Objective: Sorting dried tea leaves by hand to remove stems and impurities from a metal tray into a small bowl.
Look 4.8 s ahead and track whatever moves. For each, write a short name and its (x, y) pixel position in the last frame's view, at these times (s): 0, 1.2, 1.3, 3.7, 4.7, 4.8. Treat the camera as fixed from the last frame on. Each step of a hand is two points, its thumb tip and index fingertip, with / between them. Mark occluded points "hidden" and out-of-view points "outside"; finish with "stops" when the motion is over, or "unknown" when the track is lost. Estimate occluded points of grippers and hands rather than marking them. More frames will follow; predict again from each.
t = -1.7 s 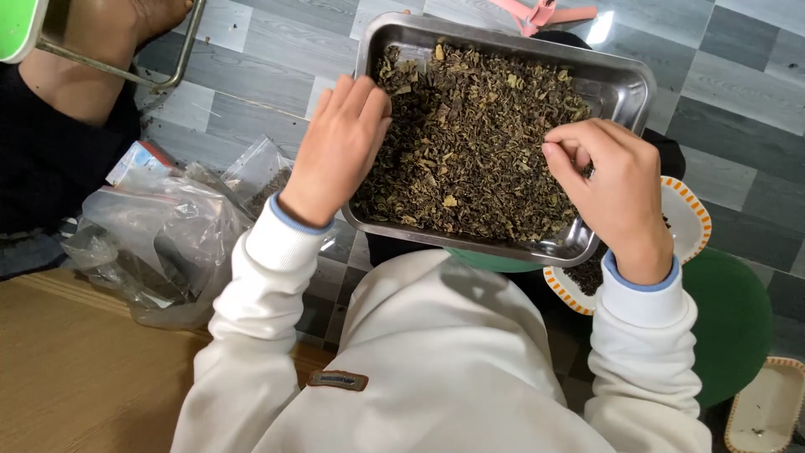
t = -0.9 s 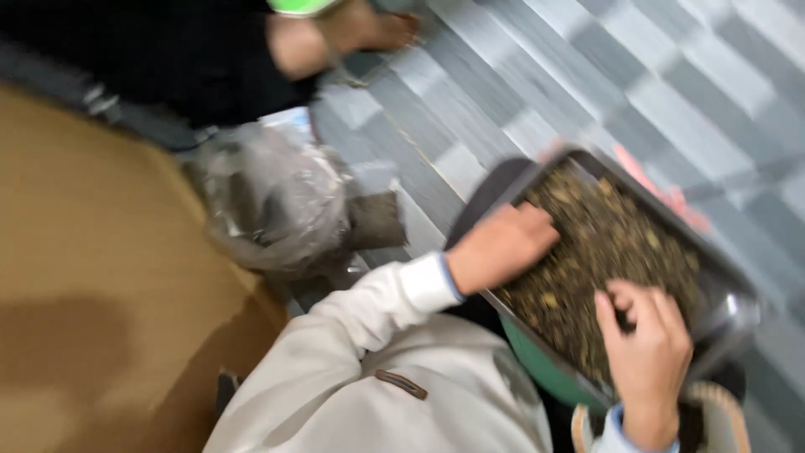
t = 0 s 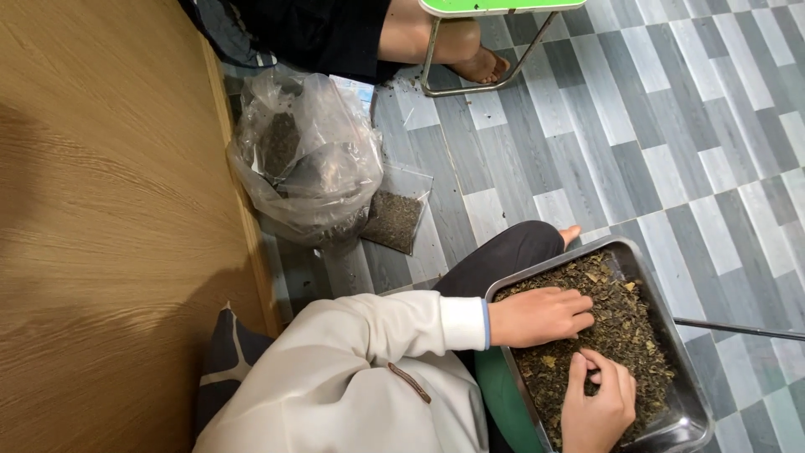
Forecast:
left hand: (575, 335)/(576, 326) (566, 355)/(569, 361) (566, 355)/(567, 362) (526, 311)/(556, 312) (554, 321)/(574, 323) (565, 324)/(582, 322)

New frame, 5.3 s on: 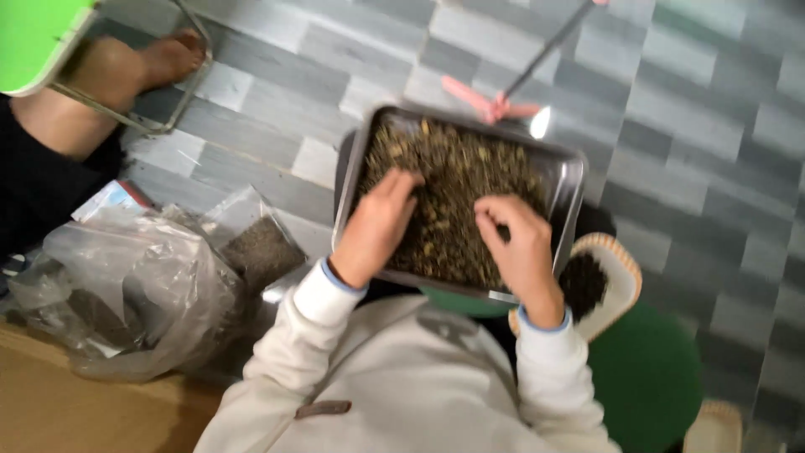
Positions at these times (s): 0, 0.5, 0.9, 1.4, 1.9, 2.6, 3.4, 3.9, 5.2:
left hand: (413, 200)/(424, 180) (424, 192)/(435, 179) (453, 202)/(442, 188) (443, 199)/(439, 195) (400, 235)/(406, 229) (418, 234)/(415, 228) (425, 233)/(423, 231) (419, 232)/(420, 228) (464, 230)/(469, 223)
right hand: (477, 215)/(475, 206) (510, 220)/(510, 210) (501, 221)/(499, 212) (489, 212)/(494, 207) (464, 235)/(469, 229) (460, 231)/(461, 228) (436, 224)/(439, 218) (431, 223)/(431, 221) (478, 217)/(487, 205)

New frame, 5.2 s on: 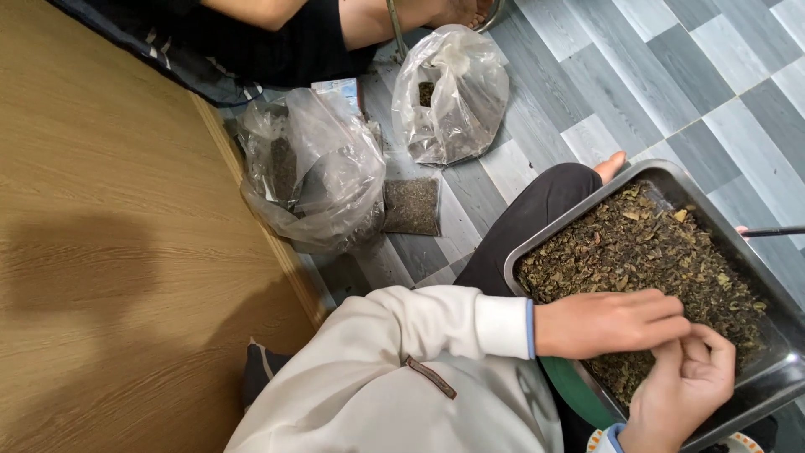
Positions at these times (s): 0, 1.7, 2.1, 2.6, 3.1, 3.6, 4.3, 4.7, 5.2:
left hand: (656, 335)/(673, 334) (561, 287)/(564, 275) (573, 285)/(585, 269) (613, 231)/(611, 224) (588, 209)/(607, 209) (596, 205)/(607, 212) (597, 210)/(603, 211) (623, 221)/(633, 212) (615, 204)/(615, 201)
right hand: (667, 330)/(688, 328) outside (727, 451)/(716, 449) (709, 418)/(708, 422) (706, 417)/(705, 421) (733, 381)/(738, 387) (680, 257)/(699, 234) (682, 247)/(688, 241) (663, 228)/(660, 223)

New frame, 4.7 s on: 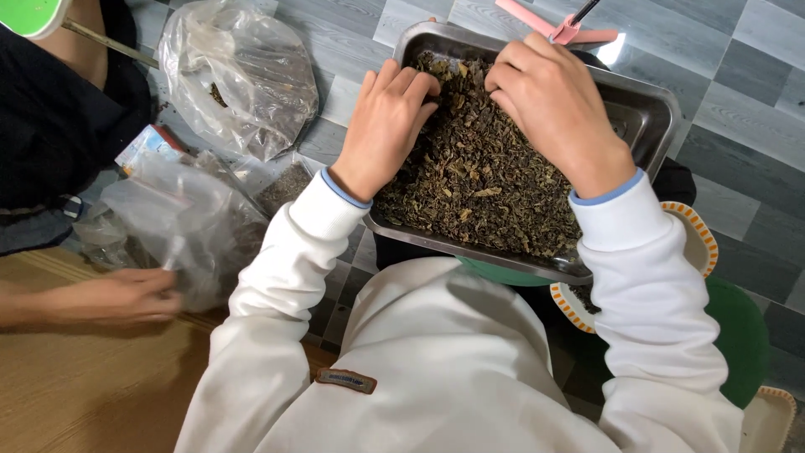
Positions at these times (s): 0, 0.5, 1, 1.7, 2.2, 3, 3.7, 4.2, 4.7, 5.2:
small dark tea stem: hidden hidden hidden (561, 163) (668, 270) hidden hidden hidden hidden hidden
left hand: (432, 105)/(430, 93) (405, 99)/(402, 97) (394, 99)/(389, 99) (397, 119)/(413, 105) (412, 134)/(417, 105) (446, 176)/(446, 171) (422, 194)/(433, 191) (481, 211)/(474, 211) (533, 213)/(528, 189) (529, 197)/(524, 196)
right hand: (492, 93)/(492, 85) (474, 84)/(466, 81) (482, 93)/(487, 85) (563, 163)/(570, 167) (684, 276)/(677, 272) (618, 200)/(615, 192) (600, 166)/(609, 162) (668, 262)/(666, 257) (614, 260)/(621, 253) (554, 201)/(569, 190)

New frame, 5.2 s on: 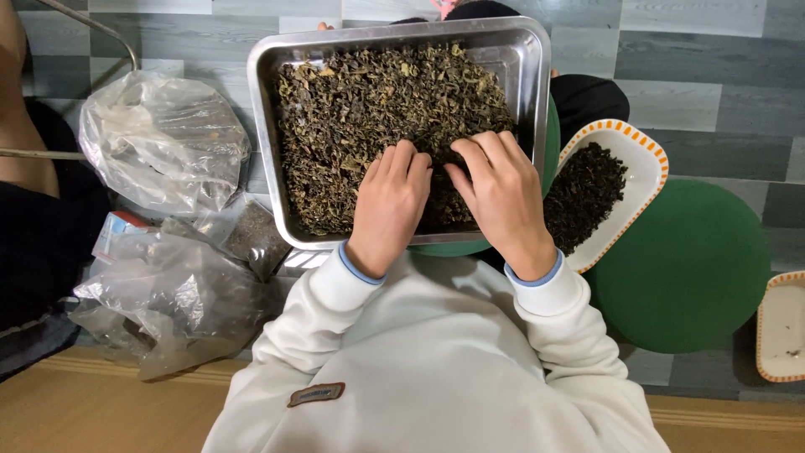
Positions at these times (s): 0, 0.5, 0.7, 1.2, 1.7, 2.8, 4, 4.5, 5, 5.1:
left hand: (429, 166)/(423, 167) (408, 178)/(407, 176) (411, 180)/(413, 177) (470, 195)/(471, 191) (577, 236)/(572, 247) (318, 213)/(300, 215) (324, 191)/(313, 187) (336, 201)/(324, 200) (347, 202)/(333, 202) (356, 201)/(344, 199)
right hand: (450, 162)/(456, 148) (459, 156)/(457, 154) (467, 153)/(461, 152) (497, 180)/(494, 173) (600, 207)/(605, 208) (520, 158)/(524, 152) (410, 179)/(416, 162) (385, 171)/(387, 164) (397, 184)/(398, 176) (395, 189)/(393, 184)

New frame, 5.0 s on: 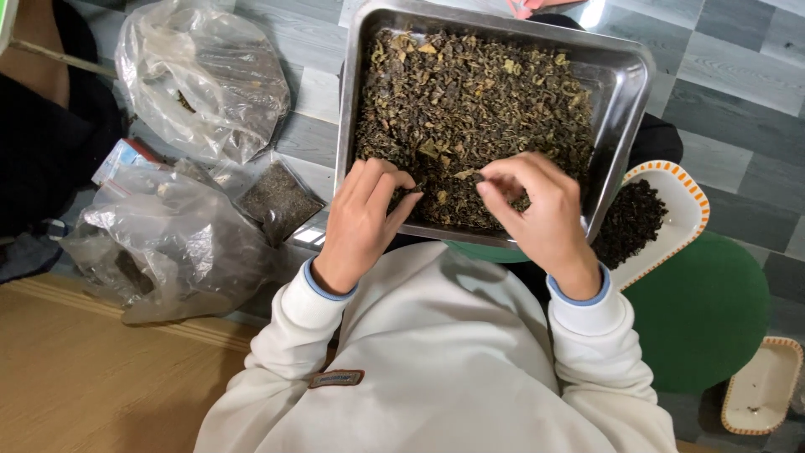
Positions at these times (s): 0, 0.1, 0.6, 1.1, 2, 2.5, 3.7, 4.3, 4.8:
small dark tea stem: (479, 177) (473, 184) (590, 209) (652, 236) hidden hidden hidden hidden hidden
left hand: (418, 189)/(410, 186) (429, 190)/(424, 186) (425, 189)/(414, 177) (410, 126)/(403, 115) (404, 180)/(398, 188) (400, 184)/(403, 184) (385, 166)/(397, 137) (400, 102)/(400, 96) (410, 137)/(402, 121)
right hand: (480, 182)/(482, 174) (477, 187)/(475, 181) (606, 213)/(597, 210) (658, 241)/(654, 233) (443, 95)/(460, 85) (451, 104)/(443, 79) (659, 222)/(668, 222) (627, 257)/(630, 251) (621, 254)/(625, 251)

